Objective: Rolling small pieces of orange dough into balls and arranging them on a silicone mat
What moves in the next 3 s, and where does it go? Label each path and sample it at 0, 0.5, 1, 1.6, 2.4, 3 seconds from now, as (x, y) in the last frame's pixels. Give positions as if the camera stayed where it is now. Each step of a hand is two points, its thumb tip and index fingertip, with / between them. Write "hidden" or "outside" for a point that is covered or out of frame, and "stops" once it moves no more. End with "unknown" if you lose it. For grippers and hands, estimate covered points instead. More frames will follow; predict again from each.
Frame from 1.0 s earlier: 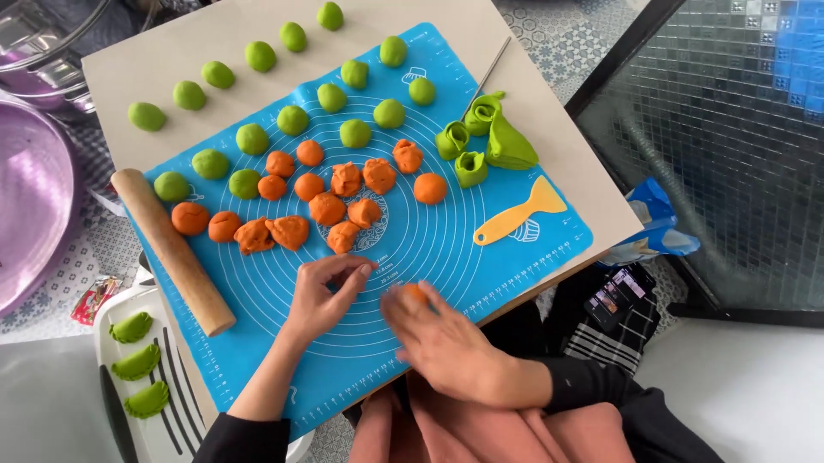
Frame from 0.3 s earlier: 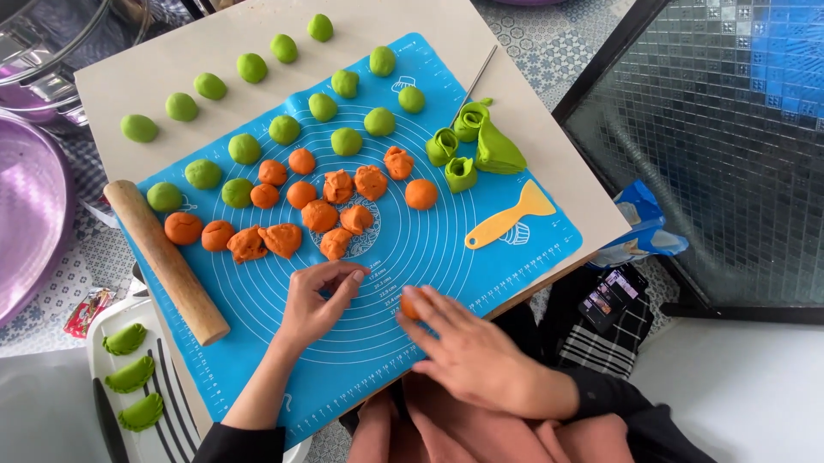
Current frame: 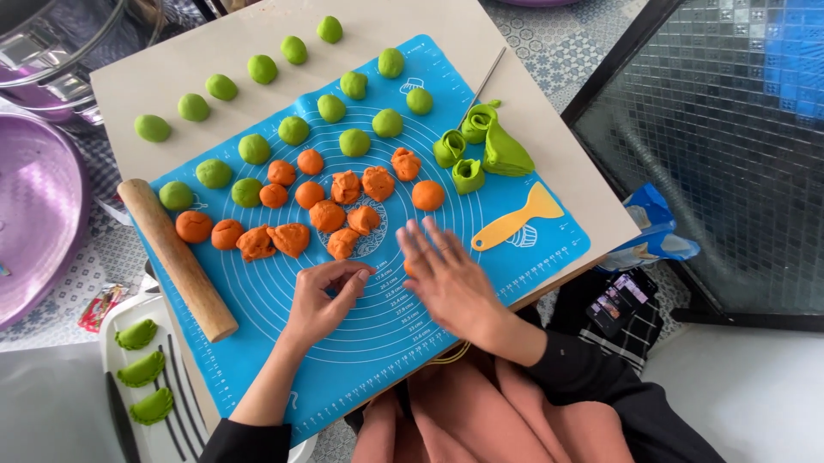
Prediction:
orange dough ball: (417, 288) (419, 261) (422, 275) (423, 279) (411, 284) (402, 288)
right hand: (404, 286)/(395, 240) (411, 302)/(393, 253) (425, 316)/(413, 264) (420, 307)/(418, 258) (371, 324)/(367, 272) (394, 280)/(392, 233)

